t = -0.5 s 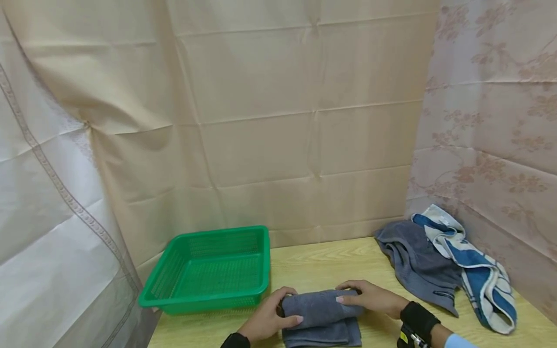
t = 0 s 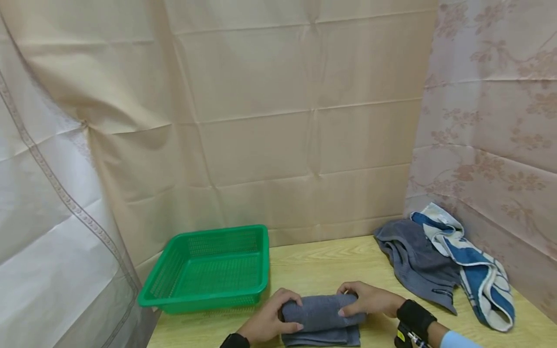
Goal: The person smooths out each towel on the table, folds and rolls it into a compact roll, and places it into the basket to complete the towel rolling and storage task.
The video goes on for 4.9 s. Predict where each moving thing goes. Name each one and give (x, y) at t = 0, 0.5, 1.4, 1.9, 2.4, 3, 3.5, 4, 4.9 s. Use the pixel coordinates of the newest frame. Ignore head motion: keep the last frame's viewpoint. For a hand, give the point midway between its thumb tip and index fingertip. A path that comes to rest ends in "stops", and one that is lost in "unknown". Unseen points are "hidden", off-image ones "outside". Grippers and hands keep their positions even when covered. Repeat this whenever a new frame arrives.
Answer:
gray towel: (321, 317) (321, 320) (321, 323) (319, 319) (319, 317) (320, 316) (320, 318) (322, 317) (295, 258)
left hand: (303, 313) (300, 306) (301, 317) (303, 321) (303, 323) (304, 323) (311, 320) (313, 323) (284, 264)
right hand: (340, 304) (342, 308) (343, 316) (341, 314) (342, 313) (340, 310) (343, 315) (340, 314) (317, 265)

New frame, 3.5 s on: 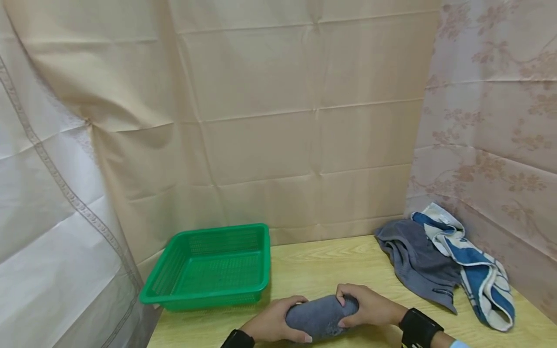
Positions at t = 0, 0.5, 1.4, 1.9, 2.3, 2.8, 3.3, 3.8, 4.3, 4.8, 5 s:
gray towel: (321, 316) (323, 316) (297, 257) (250, 239) (242, 243) (238, 246) (241, 249) (241, 250) (246, 252) (250, 254) (250, 254)
left hand: (312, 318) (314, 321) (285, 262) (243, 247) (235, 250) (231, 251) (234, 253) (235, 254) (240, 257) (244, 260) (245, 261)
right hand: (343, 313) (341, 312) (318, 263) (265, 290) stops

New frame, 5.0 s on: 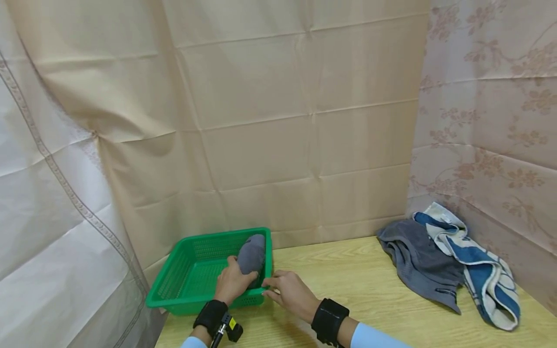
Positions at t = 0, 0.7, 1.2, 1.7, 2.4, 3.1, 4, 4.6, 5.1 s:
gray towel: (423, 260) (423, 260) (423, 260) (423, 260) (423, 260) (413, 248) (400, 259) (348, 290) (345, 297)
left hand: (247, 264) (251, 273) (252, 275) (251, 272) (243, 258) (295, 261) (327, 294) (332, 309) (323, 315)
right hand: (262, 291) (263, 291) (262, 291) (263, 292) (273, 283) (407, 258) (380, 272) (329, 318) (351, 301)

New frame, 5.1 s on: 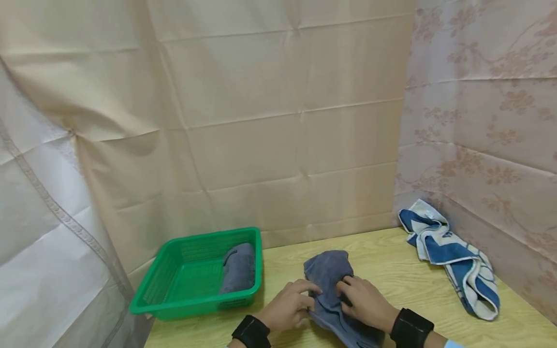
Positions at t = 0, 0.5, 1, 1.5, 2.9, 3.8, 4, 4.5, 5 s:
gray towel: (336, 295) (336, 299) (330, 302) (331, 305) (319, 309) (331, 305) (331, 304) (341, 305) (345, 307)
left hand: (314, 313) (314, 321) (308, 298) (300, 312) (300, 310) (287, 309) stops
right hand: (341, 299) (349, 278) (324, 312) (336, 272) (323, 291) (357, 272) (359, 273) (373, 275) (383, 289)

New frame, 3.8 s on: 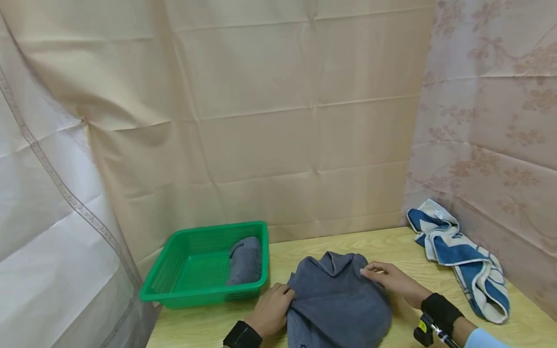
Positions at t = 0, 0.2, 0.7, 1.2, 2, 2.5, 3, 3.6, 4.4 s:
gray towel: (338, 302) (337, 301) (347, 302) (350, 305) (351, 301) (352, 297) (349, 300) (352, 297) (351, 289)
left hand: (293, 304) (292, 304) (292, 298) (293, 302) (311, 308) (307, 309) (316, 317) (321, 316) (315, 307)
right hand: (364, 270) (365, 271) (379, 273) (389, 288) (364, 270) (378, 252) (343, 279) (360, 240) (434, 224)

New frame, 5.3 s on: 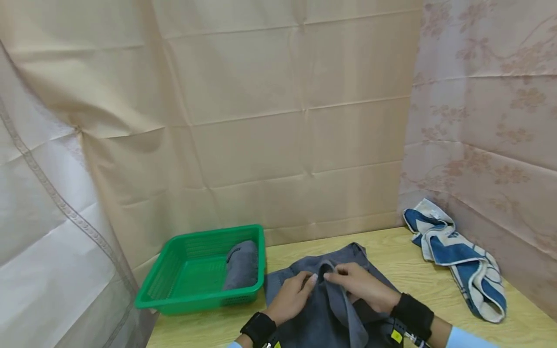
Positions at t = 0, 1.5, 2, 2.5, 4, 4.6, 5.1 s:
gray towel: (331, 300) (346, 296) (344, 295) (337, 294) (356, 303) (354, 302) (351, 302)
left hand: (319, 278) (315, 260) (295, 248) (281, 270) outside outside outside

